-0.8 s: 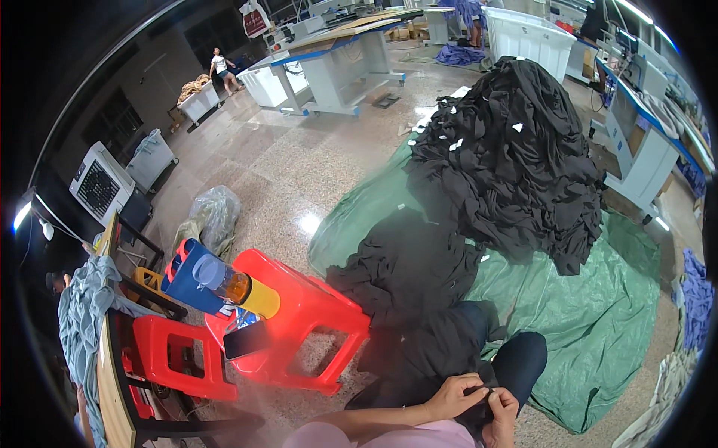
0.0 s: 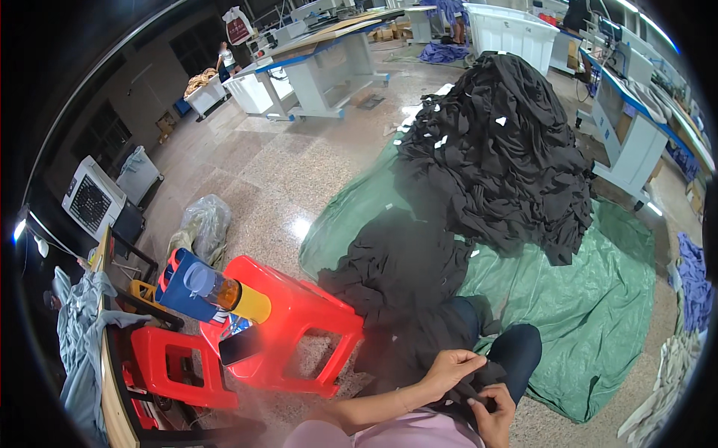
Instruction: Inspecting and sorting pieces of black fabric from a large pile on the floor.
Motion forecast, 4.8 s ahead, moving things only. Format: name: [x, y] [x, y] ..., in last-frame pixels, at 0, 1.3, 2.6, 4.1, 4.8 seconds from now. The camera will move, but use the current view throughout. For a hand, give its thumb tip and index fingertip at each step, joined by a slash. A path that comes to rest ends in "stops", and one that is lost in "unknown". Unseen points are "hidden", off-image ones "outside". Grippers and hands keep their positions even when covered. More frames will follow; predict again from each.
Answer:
black fabric garment: [424, 349] [422, 353] [450, 350] [457, 337] [453, 353]
left hand: [481, 358]/[484, 362] [482, 389]/[477, 393] [449, 377]/[451, 380] [452, 376]/[456, 374] [451, 382]/[454, 383]
right hand: [478, 396]/[480, 391] [486, 397]/[487, 391] [459, 391]/[459, 388] [447, 399]/[449, 397] [452, 399]/[458, 393]

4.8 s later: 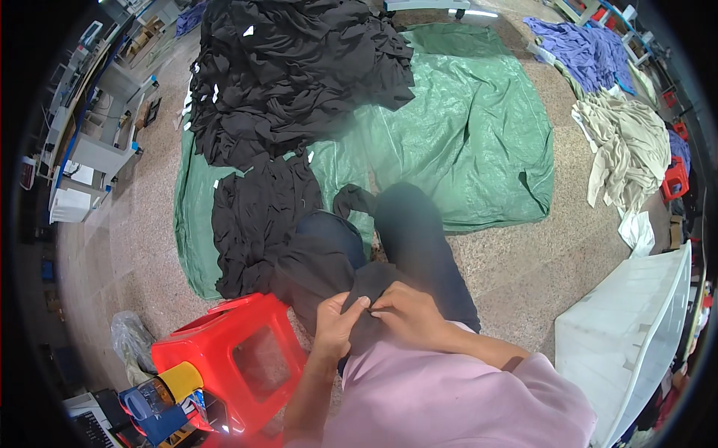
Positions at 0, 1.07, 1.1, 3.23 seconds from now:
black fabric garment: [331, 280] [332, 285] [333, 286] [250, 237]
left hand: [366, 298]/[370, 296] [375, 319]/[363, 324] [374, 318]/[366, 321] unknown
right hand: [381, 313]/[379, 305] [385, 316]/[384, 309] [385, 316]/[383, 309] outside

